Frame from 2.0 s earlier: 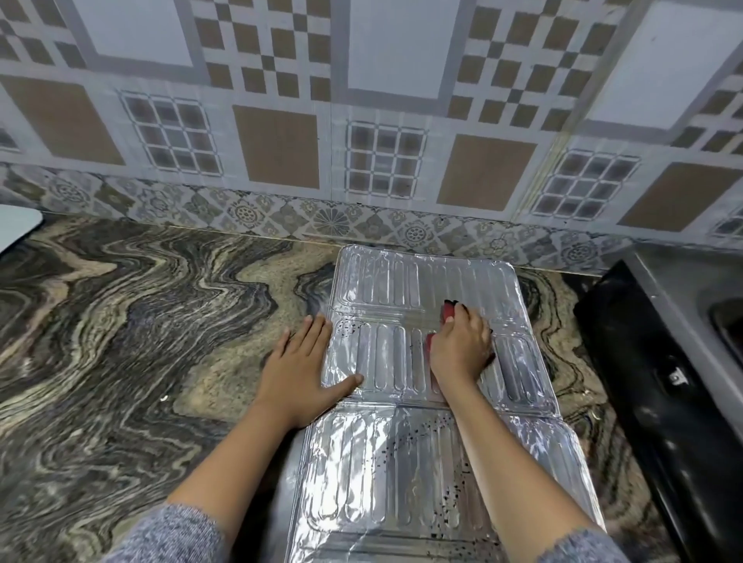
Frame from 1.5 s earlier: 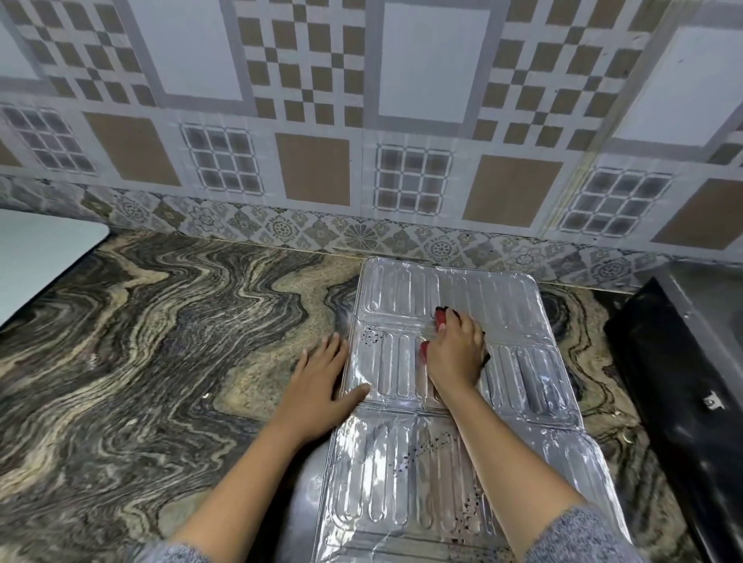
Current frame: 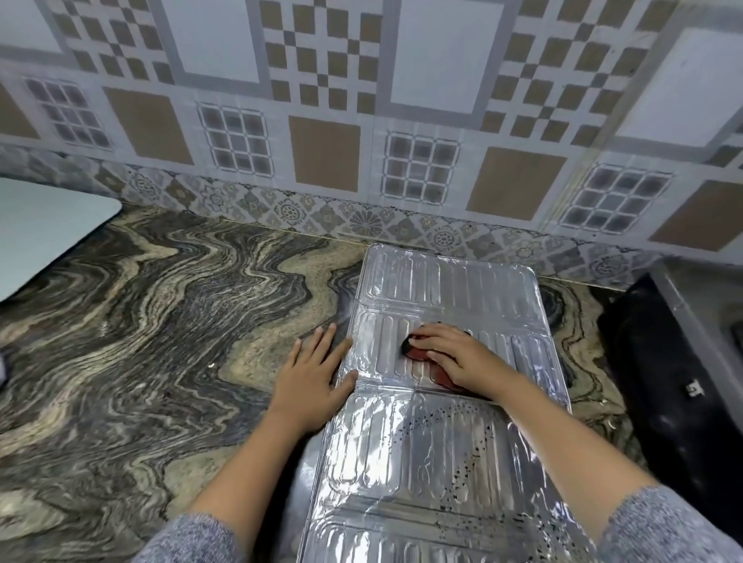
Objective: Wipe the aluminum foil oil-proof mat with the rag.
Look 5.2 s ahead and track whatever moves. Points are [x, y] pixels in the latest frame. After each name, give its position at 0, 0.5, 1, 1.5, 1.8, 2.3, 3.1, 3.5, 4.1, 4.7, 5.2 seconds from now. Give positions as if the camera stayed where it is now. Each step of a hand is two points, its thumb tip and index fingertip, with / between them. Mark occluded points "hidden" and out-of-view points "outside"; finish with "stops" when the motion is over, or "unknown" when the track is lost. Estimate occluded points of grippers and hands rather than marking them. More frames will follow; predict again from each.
red rag with black trim: [430, 361] [516, 368] [516, 367] [501, 344] [473, 336] [411, 328] [361, 341] [381, 368] [468, 374] [536, 383] [566, 351]
left hand: [358, 372]/[350, 330] [358, 373]/[349, 331] [354, 391]/[338, 347] [350, 424]/[338, 373] [350, 426]/[340, 372] [348, 425]/[338, 372] [349, 422]/[337, 373] [352, 422]/[341, 374] [354, 429]/[345, 375] stops
right hand: [429, 352]/[411, 342] [523, 359]/[508, 343] [528, 359]/[518, 343] [502, 357]/[508, 336] [467, 351]/[479, 330] [411, 338]/[416, 316] [359, 341]/[351, 319] [376, 367]/[358, 349] [475, 382]/[458, 360] [542, 377]/[539, 355] [576, 351]/[578, 332]

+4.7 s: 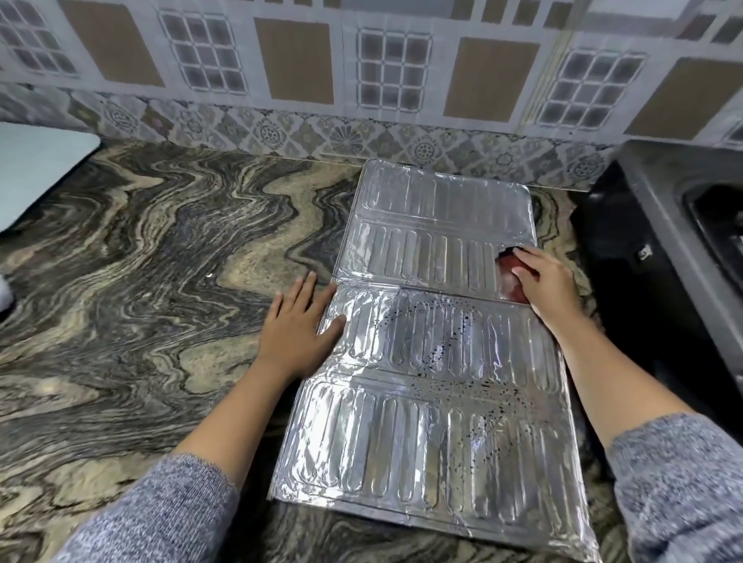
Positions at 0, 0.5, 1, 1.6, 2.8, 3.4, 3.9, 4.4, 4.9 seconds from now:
red rag with black trim: [512, 276] [540, 243] [528, 269] [505, 333] [466, 316] [423, 303] [378, 298] [335, 302] [324, 337]
left hand: [343, 317]/[334, 279] [343, 315]/[332, 275] [350, 312]/[333, 282] [335, 413]/[312, 351] [334, 416]/[308, 360] stops
right hand: [517, 270]/[515, 252] [548, 240]/[551, 225] [542, 259]/[541, 241] [500, 333]/[513, 296] [457, 315]/[478, 293] [416, 307]/[433, 284] [368, 305]/[384, 278] [324, 312]/[334, 280] [320, 352]/[311, 316]

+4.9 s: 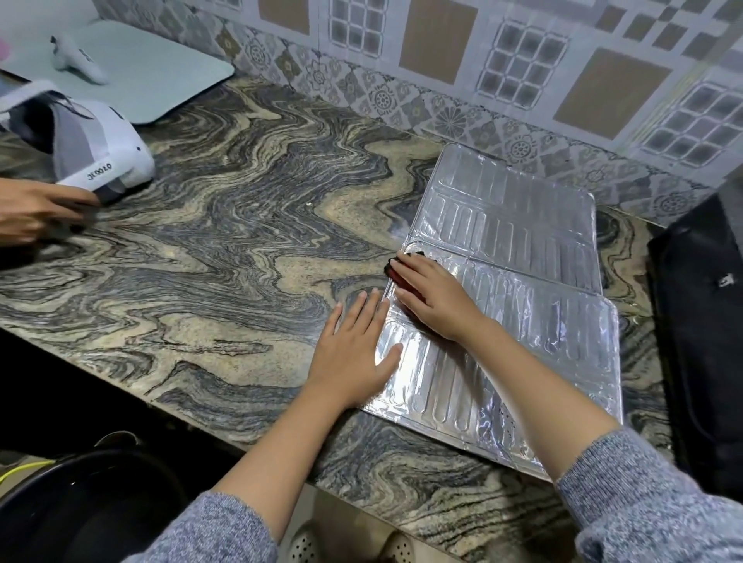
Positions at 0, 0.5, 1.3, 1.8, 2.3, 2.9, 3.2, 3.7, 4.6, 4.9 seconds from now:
red rag with black trim: [401, 279] [421, 295] [533, 330] [562, 362] [544, 356] [494, 324] [482, 318] [444, 311] [360, 347] [366, 377]
left hand: [400, 338]/[385, 288] [400, 339]/[386, 290] [400, 339]/[385, 290] [402, 343]/[387, 294] [390, 367]/[381, 306] [374, 380]/[371, 324] [372, 381]/[368, 326] [359, 402]/[356, 356] [347, 397]/[324, 360] [345, 396]/[326, 360]
right hand: [397, 289]/[392, 260] [424, 308]/[420, 279] [531, 333]/[541, 311] [562, 364]/[582, 352] [543, 359]/[564, 345] [489, 326]/[504, 314] [477, 321]/[493, 308] [438, 316]/[453, 297] [374, 373]/[353, 345] [384, 405]/[356, 385]

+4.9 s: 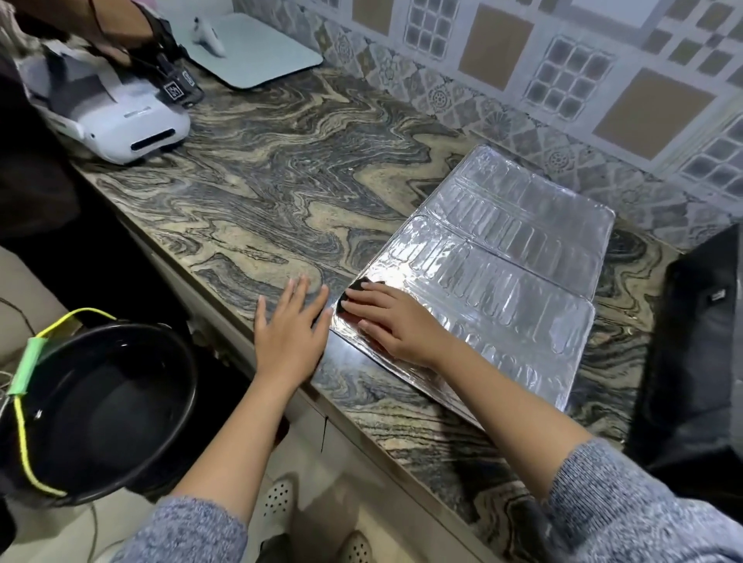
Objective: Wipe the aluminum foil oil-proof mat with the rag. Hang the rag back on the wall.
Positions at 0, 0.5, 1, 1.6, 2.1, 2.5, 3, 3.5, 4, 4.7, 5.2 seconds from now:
red rag with black trim: [352, 297] [399, 333] [475, 360] [478, 359] [411, 316] [379, 315] [383, 351] [396, 365] [485, 321] outside outside
left hand: [330, 306]/[325, 279] [330, 306]/[325, 282] [326, 310]/[325, 286] [323, 313]/[329, 291] [321, 309]/[330, 291] [321, 312]/[329, 291] [321, 314]/[330, 290] [323, 315]/[328, 293] [471, 324]/[479, 290] outside outside
right hand: [359, 320]/[343, 304] [414, 361]/[393, 342] [478, 387]/[468, 358] [464, 367]/[485, 349] [396, 327]/[412, 303] [369, 319]/[379, 296] [367, 314]/[378, 287] [395, 314]/[405, 303] [508, 278]/[531, 271] outside outside

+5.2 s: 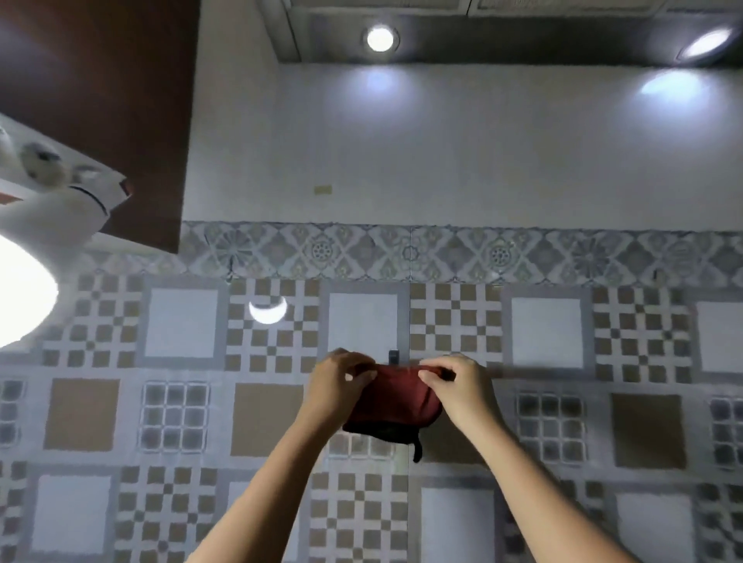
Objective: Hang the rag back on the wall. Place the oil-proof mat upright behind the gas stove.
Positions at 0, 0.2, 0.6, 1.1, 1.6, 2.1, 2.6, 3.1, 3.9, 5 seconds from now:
red rag with black trim: [392, 402] [392, 384] [393, 394] stops
left hand: [372, 368]/[374, 358] [371, 354]/[372, 345] [372, 377]/[371, 368] [370, 383]/[368, 373] [370, 381]/[366, 373] [340, 400]/[330, 386] outside outside outside unknown
right hand: [420, 372]/[418, 363] [416, 355]/[414, 351] [412, 370]/[414, 366] [416, 379]/[415, 372] [423, 378]/[421, 372] [416, 375]/[416, 357] outside outside outside outside

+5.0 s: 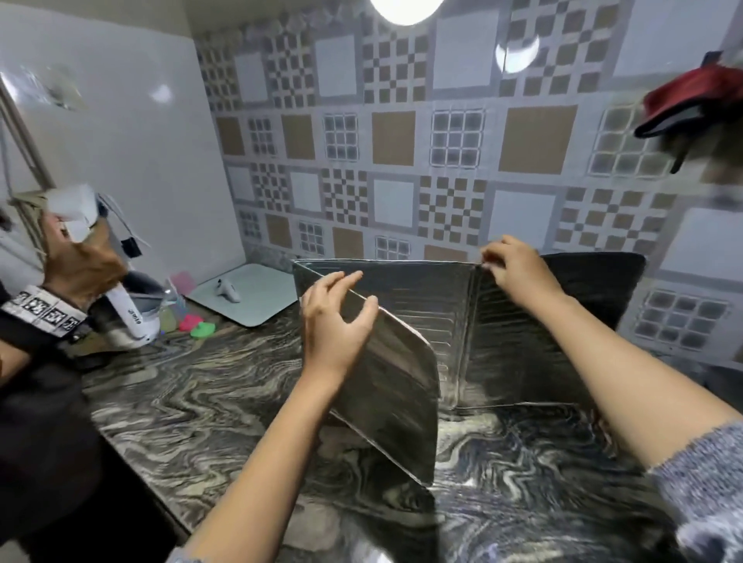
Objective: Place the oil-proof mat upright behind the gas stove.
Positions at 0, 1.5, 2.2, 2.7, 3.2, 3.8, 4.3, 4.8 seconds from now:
aluminum foil oil-proof mat: [447, 337] [446, 309] [542, 286] [658, 307] outside outside outside outside
left hand: [376, 292]/[364, 270] [345, 252]/[331, 239] [412, 254]/[404, 238] [511, 250]/[505, 239] [605, 254]/[591, 244] [719, 256]/[688, 243] outside/[724, 245] [737, 255]/[725, 250]
right hand: [485, 262]/[480, 262] [536, 247]/[528, 245] [626, 234]/[616, 233] outside outside outside outside outside

